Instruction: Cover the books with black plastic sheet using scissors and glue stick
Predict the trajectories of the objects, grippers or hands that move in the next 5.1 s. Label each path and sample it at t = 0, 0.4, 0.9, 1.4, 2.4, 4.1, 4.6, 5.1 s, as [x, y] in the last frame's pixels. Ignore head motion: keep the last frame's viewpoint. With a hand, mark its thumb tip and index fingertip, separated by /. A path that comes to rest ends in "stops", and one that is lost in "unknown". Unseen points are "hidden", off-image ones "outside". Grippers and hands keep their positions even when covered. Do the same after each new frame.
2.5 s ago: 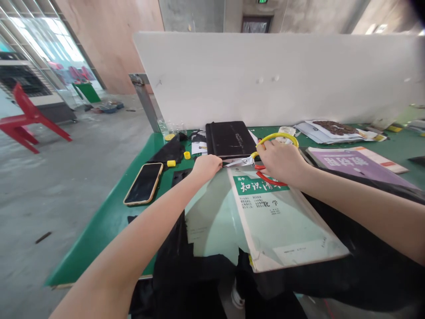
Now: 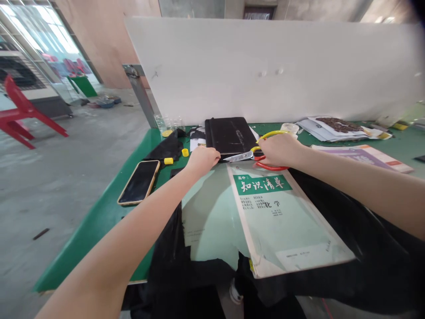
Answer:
scissors with yellow and red handles: [256, 153] [255, 154] [256, 156] [257, 161] [258, 163] [276, 134] [263, 130] [273, 139]
left hand: [218, 157]/[218, 159] [219, 157]/[219, 159] [218, 157]/[217, 159] [219, 157]/[221, 154] [220, 157]/[221, 155] [226, 178]/[224, 174] [225, 162]/[223, 156] [220, 160]/[217, 155]
right hand: [258, 160]/[266, 151] [259, 159]/[267, 155] [259, 160]/[271, 160] [255, 170]/[269, 168] [255, 171]/[266, 168] [268, 134]/[264, 144] [258, 138]/[265, 133] [276, 145]/[283, 142]

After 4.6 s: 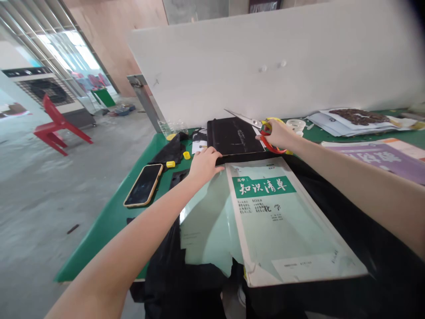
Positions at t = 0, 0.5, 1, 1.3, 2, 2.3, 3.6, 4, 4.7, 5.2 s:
scissors with yellow and red handles: [262, 129] [272, 139] [234, 133] [221, 130] [218, 139] [215, 141] [236, 134] [275, 129] [272, 154] [257, 153]
black plastic sheet: [341, 229] [348, 232] [351, 234] [346, 235] [342, 236] [340, 235] [345, 234] [352, 233] [353, 233] [346, 226]
left hand: [222, 165]/[221, 158] [217, 163]/[214, 157] [207, 164]/[207, 163] [203, 164]/[203, 164] [202, 161]/[205, 163] [202, 162]/[204, 167] [203, 165]/[204, 168] [221, 170]/[218, 161] [220, 170]/[219, 172] [218, 159]/[219, 160]
right hand: [257, 138]/[265, 133] [275, 145]/[283, 142] [244, 129]/[243, 130] [220, 128]/[232, 123] [211, 141]/[231, 139] [188, 143]/[212, 136] [236, 135]/[250, 136] [281, 132]/[294, 134] [277, 157]/[279, 148] [256, 160]/[262, 148]

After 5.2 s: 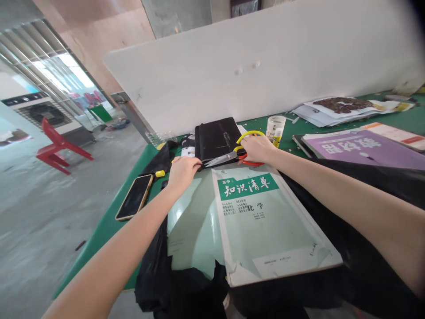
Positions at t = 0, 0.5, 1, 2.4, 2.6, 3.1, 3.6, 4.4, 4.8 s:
scissors with yellow and red handles: [239, 154] [238, 156] [238, 156] [237, 158] [237, 158] [236, 157] [235, 158] [244, 154] [247, 140]
left hand: [200, 164]/[202, 165] [202, 157]/[206, 159] [202, 158]/[205, 160] [200, 161]/[203, 161] [200, 161]/[204, 161] [200, 162]/[204, 162] [199, 160]/[202, 161] [196, 182]/[200, 181] [198, 186]/[203, 185]
right hand: [239, 161]/[244, 148] [236, 166]/[243, 156] [235, 165]/[242, 157] [235, 168]/[241, 161] [235, 169]/[241, 161] [234, 168]/[238, 160] [236, 168]/[237, 160] [245, 163]/[248, 151] [243, 146]/[251, 142]

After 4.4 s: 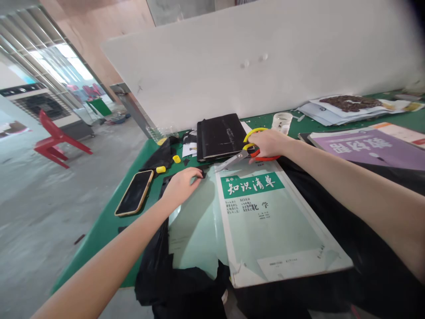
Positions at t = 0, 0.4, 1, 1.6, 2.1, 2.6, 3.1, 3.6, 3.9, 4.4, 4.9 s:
scissors with yellow and red handles: [248, 152] [253, 136] [246, 132] [244, 141] [229, 142] [228, 142] [229, 142] [230, 143] [228, 144] [226, 146] [225, 146]
black plastic sheet: [328, 220] [333, 221] [330, 222] [328, 221] [306, 202] stops
left hand: [199, 179]/[203, 178] [201, 183]/[205, 182] [197, 170]/[197, 160] [205, 185]/[207, 182] [206, 190]/[210, 183] [207, 196]/[213, 183] [204, 186]/[208, 183] [210, 186]/[212, 177] [213, 188]/[214, 176] [212, 194]/[215, 178] [211, 195]/[216, 178]
right hand: [250, 161]/[253, 149] [248, 142]/[257, 139] [241, 142]/[248, 134] [253, 142]/[248, 136] [234, 138]/[228, 137] [233, 137]/[228, 137] [232, 136]/[230, 136] [233, 140]/[230, 138] [231, 141]/[228, 140] [228, 141]/[227, 141] [227, 142]/[226, 144]

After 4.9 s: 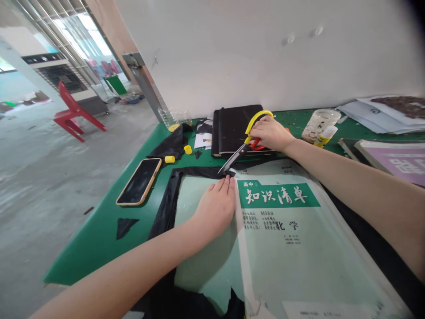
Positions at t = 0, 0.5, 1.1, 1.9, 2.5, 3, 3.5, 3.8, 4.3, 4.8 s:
scissors with yellow and red handles: [247, 143] [245, 145] [241, 146] [246, 148] [247, 150] [241, 150] [240, 151] [239, 151] [258, 123] [300, 155]
left hand: [227, 201]/[234, 181] [223, 204]/[236, 185] [223, 206]/[237, 184] [224, 202]/[234, 182] [226, 203]/[235, 184] [226, 202]/[234, 183] [226, 201]/[234, 182] [226, 202]/[235, 183] [219, 191]/[223, 184] [220, 186]/[225, 169]
right hand: [252, 138]/[249, 140] [249, 143]/[247, 138] [245, 144]/[242, 139] [250, 146]/[251, 142] [252, 153]/[251, 144] [245, 153]/[245, 144] [244, 154]/[244, 146] [240, 156]/[246, 149] [256, 131]/[269, 129] [280, 157]/[295, 167]

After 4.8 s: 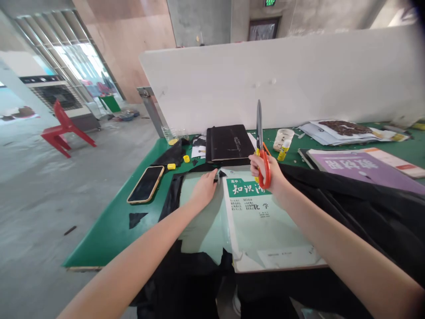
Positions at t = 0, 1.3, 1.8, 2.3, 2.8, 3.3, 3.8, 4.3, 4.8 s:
scissors with yellow and red handles: [261, 155] [267, 141] [256, 144] [246, 147] stops
green and white chemistry book: [256, 217] [256, 217] [256, 217] [256, 217] [255, 214] [251, 210] [249, 210] stops
left hand: [214, 182]/[217, 170] [232, 315]/[249, 299] unknown
right hand: [249, 156]/[259, 162] [264, 149]/[268, 150] unknown

